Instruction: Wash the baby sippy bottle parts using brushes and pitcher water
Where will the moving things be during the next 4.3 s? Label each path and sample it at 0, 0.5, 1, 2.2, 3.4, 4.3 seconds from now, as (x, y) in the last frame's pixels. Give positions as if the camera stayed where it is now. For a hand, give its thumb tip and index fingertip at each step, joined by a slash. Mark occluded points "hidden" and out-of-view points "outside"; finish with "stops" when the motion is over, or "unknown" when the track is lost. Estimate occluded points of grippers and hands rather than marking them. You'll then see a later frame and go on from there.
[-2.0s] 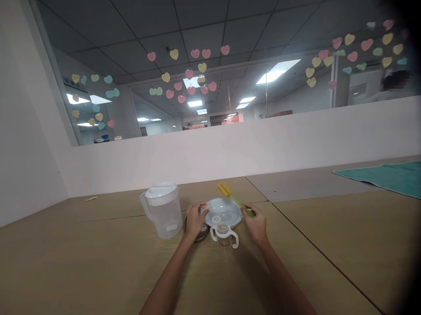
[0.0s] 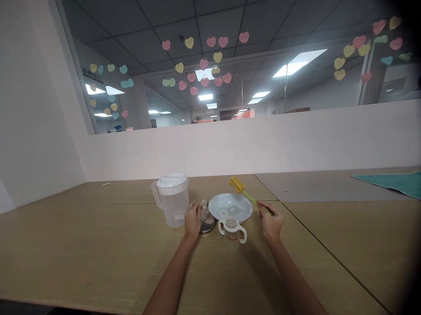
clear nipple with weighted straw: (203, 207) (200, 219) (201, 217) (201, 217) (201, 217) hidden
white bottle collar ring: (224, 214) (224, 214) (224, 214) (224, 214) (224, 214) (223, 196)
clear bottle cap: (232, 210) (232, 210) (232, 210) hidden (202, 206) (199, 205)
left hand: (201, 204)/(203, 201) (195, 218)/(201, 210) (197, 212)/(200, 211) unknown

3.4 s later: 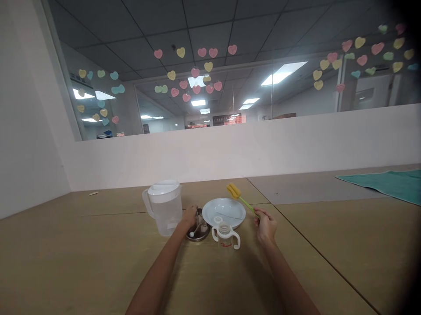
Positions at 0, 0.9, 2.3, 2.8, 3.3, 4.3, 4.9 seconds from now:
yellow sponge brush with green handle: (241, 199) (232, 203) (254, 210) (247, 212) (242, 205) stops
clear nipple with weighted straw: (197, 226) hidden hidden hidden (198, 206) (208, 209) (213, 209)
white bottle collar ring: (218, 220) (216, 202) (193, 222) hidden hidden (187, 224) (187, 224)
thin wire straw brush: (230, 217) (230, 217) (230, 217) (230, 217) (227, 214) (216, 205) (218, 207)
left hand: (194, 215)/(200, 206) (214, 203)/(215, 204) (192, 224)/(192, 218) (201, 220)/(201, 219) (196, 208)/(199, 208) (212, 210)/(216, 208) (216, 208)/(221, 208)
right hand: (256, 209)/(255, 210) (251, 213)/(250, 212) (262, 219)/(260, 214) (252, 219)/(249, 221) (237, 216)/(234, 217) (219, 202)/(218, 207) (218, 206)/(216, 211)

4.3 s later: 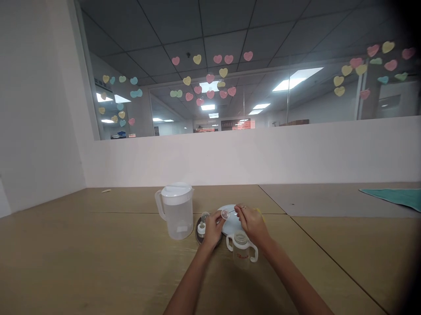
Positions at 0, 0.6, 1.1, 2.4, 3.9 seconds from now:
clear nipple with weighted straw: (224, 215) (229, 215) (232, 216) (233, 215) (237, 217)
thin wire straw brush: (233, 212) (234, 213) hidden (239, 212) (247, 221)
left hand: (227, 216)/(230, 214) (232, 215)/(237, 215) (234, 215)/(239, 217) (234, 216)/(238, 215) (241, 213)/(242, 216)
right hand: (237, 209)/(234, 213) (235, 213)/(233, 217) (234, 212)/(229, 211) (240, 211)/(239, 217) (256, 220)/(255, 223)

